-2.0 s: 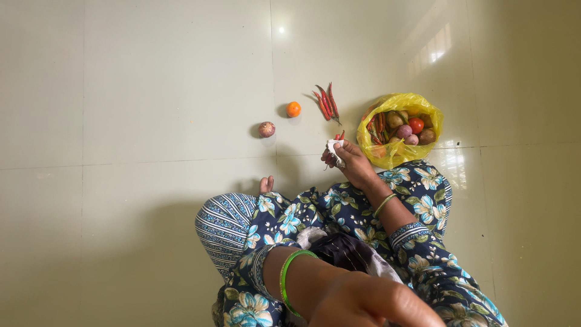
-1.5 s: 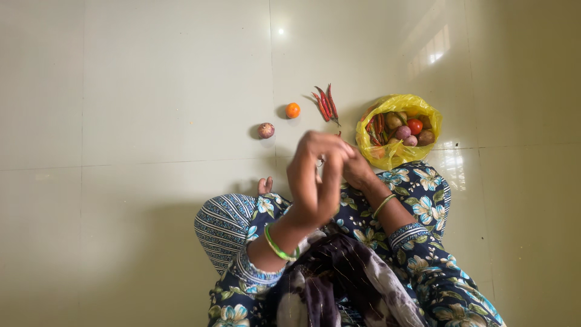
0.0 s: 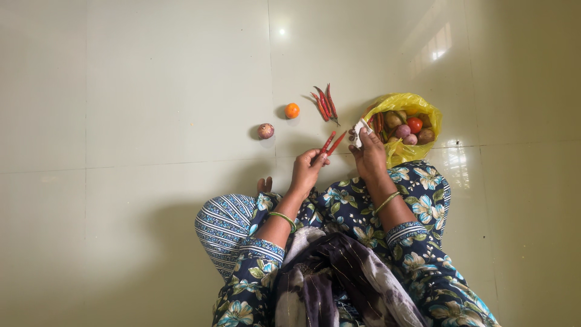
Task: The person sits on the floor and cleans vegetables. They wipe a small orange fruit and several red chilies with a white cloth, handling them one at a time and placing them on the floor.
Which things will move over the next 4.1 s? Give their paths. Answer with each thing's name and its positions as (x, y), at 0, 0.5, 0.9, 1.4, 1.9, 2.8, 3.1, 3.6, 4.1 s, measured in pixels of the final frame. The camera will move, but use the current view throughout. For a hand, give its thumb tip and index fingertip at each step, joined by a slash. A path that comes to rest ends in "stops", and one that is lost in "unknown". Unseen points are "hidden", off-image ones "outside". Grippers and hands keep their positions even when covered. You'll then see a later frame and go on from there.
white cloth: (360, 131) (332, 154) (340, 151) (338, 150) (330, 159) (352, 147) (330, 165) hidden hidden
pair of red chilies: (331, 144) (329, 142) (334, 150) (330, 146) (330, 145) (325, 145) (327, 144) (333, 135) (336, 91)
left hand: (326, 155)/(329, 154) (322, 156)/(325, 155) (329, 162)/(331, 163) (325, 158)/(328, 158) (327, 159)/(328, 158) (323, 156)/(327, 157) (322, 155)/(323, 154) (329, 153)/(320, 140) (334, 151)/(324, 136)
right hand: (364, 130)/(358, 128) (337, 147)/(329, 150) (343, 143)/(337, 147) (344, 142)/(334, 147) (330, 152)/(323, 155) (353, 140)/(353, 134) (327, 154)/(327, 151) (329, 142)/(329, 145) (333, 103)/(340, 103)

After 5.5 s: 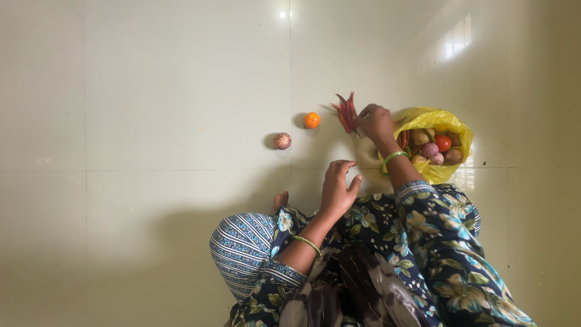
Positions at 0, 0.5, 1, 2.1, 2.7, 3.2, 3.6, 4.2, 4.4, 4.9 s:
white cloth: hidden hidden hidden hidden hidden (377, 168) (361, 171) (357, 172) (357, 172) (364, 158)
pair of orange-red chilies: hidden hidden hidden hidden hidden (380, 145) (354, 156) (349, 154) (348, 158) (344, 154)
left hand: (359, 177)/(353, 163) (358, 178)/(352, 165) (351, 178)/(346, 165) (350, 180)/(345, 167) (349, 181)/(344, 168) (349, 171)/(351, 167) (352, 179)/(354, 173) (345, 170)/(346, 168) (345, 171)/(346, 167) (340, 167)/(343, 167)
right hand: (353, 119)/(362, 118) (375, 148)/(378, 142) (421, 148)/(431, 142) (396, 139)/(399, 134) (399, 139)/(408, 136) (375, 155)/(383, 148) (357, 161)/(361, 153) (352, 164)/(353, 155) (349, 166)/(351, 157) (371, 160)/(379, 139)

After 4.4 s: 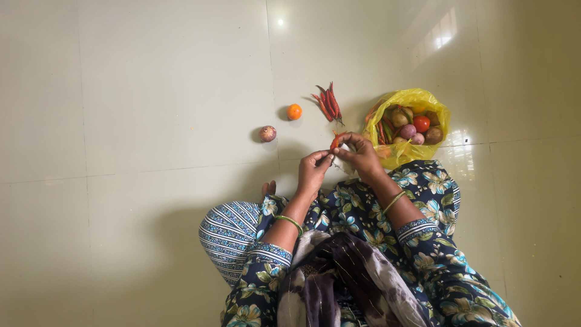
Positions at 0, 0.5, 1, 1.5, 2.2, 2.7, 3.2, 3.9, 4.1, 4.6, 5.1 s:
white cloth: (343, 156) (350, 142) (331, 150) (338, 144) (339, 143) (335, 143) (330, 140) (338, 140) (345, 135) (367, 126) (340, 142)
right hand: (336, 150)/(337, 142) (356, 143)/(364, 122) (332, 150)/(327, 140) (337, 146)/(346, 132) (338, 143)/(344, 133) (339, 143)/(344, 143) (332, 149)/(331, 141) (340, 143)/(337, 144) (346, 139)/(342, 137) (364, 129)/(362, 126) (332, 149)/(329, 151)

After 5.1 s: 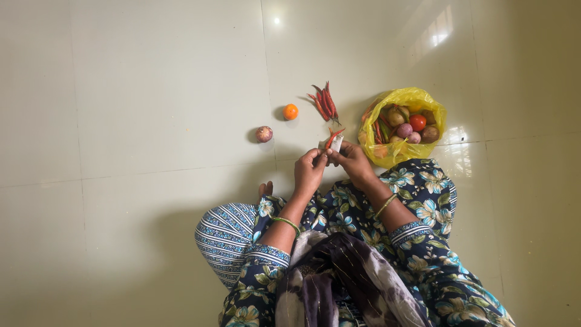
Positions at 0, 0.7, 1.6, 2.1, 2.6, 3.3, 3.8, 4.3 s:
white cloth: (336, 144) (364, 129) (332, 138) (327, 141) (343, 135) (320, 140) (316, 153) (321, 146)
pair of orange-red chilies: (330, 140) (338, 144) (327, 140) (332, 136) (339, 150) hidden hidden hidden
left hand: (327, 153)/(327, 156) (331, 156)/(332, 159) (323, 150)/(325, 152) (328, 154)/(326, 157) (335, 159)/(333, 160) (320, 154)/(315, 153) stops
right hand: (329, 150)/(326, 152) (357, 130)/(353, 130) (341, 135)/(325, 139) (329, 147)/(324, 148) (349, 134)/(346, 134) (327, 159)/(315, 144) (326, 160)/(320, 149) (330, 153)/(329, 146)

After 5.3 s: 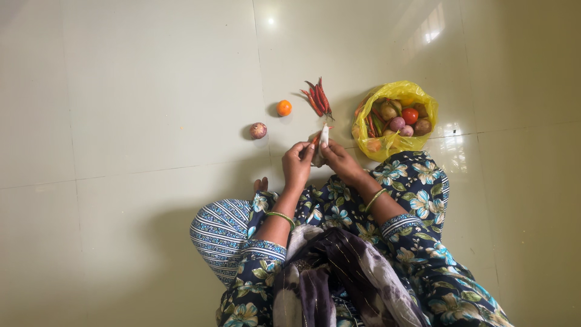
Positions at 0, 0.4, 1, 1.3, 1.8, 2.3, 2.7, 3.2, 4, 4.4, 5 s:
white cloth: (323, 141) (328, 138) (364, 126) (366, 125) (356, 129) (351, 133) (350, 134) (338, 141) (394, 107) (388, 105) (364, 118)
pair of orange-red chilies: (315, 142) (321, 142) (331, 144) (319, 123) (318, 98) (316, 97) (315, 97) (311, 97) (305, 97) stops
left hand: (312, 145)/(311, 146) (321, 150)/(319, 151) (325, 154)/(324, 155) (315, 136)/(317, 137) (318, 108)/(317, 109) (319, 107)/(315, 108) (320, 107)/(316, 109) (318, 107)/(314, 108) (308, 130)/(305, 126) (301, 156)/(299, 150) (299, 158)/(298, 153)
right hand: (323, 145)/(316, 145) (326, 142)/(320, 145) (367, 121)/(361, 122) (373, 121)/(368, 119) (360, 125)/(354, 127) (355, 129)/(350, 130) (354, 129)/(348, 131) (340, 137)/(335, 141) (389, 115)/(394, 104) (384, 108)/(395, 100) (371, 121)/(374, 118)

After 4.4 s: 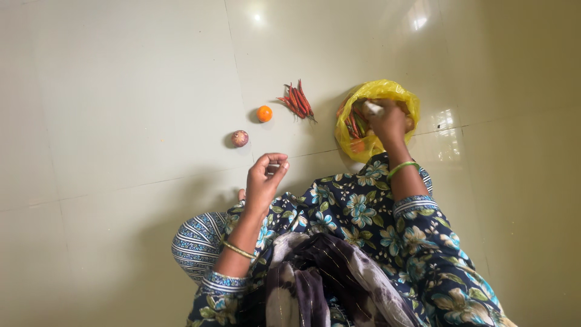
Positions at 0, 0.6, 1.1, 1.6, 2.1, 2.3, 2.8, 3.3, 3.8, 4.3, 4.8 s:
white cloth: (372, 108) (351, 122) (362, 115) (374, 107) (346, 132) (334, 143) (329, 147) (327, 146) (330, 143) (325, 139) (309, 148)
red and green chili pair: hidden hidden hidden hidden (332, 137) (319, 144) (307, 145) (310, 143) (311, 145) (304, 142) (308, 139)
left hand: (288, 165)/(286, 159) (287, 166)/(286, 161) (290, 166)/(288, 161) (290, 164)/(289, 159) (299, 162)/(301, 157) (308, 162)/(308, 155) (312, 164)/(313, 164) (312, 163)/(312, 161) (311, 162)/(309, 162) stops
right hand: (369, 111)/(379, 103) (358, 124)/(360, 121) (352, 122)/(355, 114) (364, 111)/(376, 104) (333, 137)/(340, 127) (321, 148)/(328, 137) (313, 154)/(323, 140) (311, 153)/(318, 145) (318, 144)/(322, 141) (326, 139)/(319, 140) (311, 152)/(304, 153)

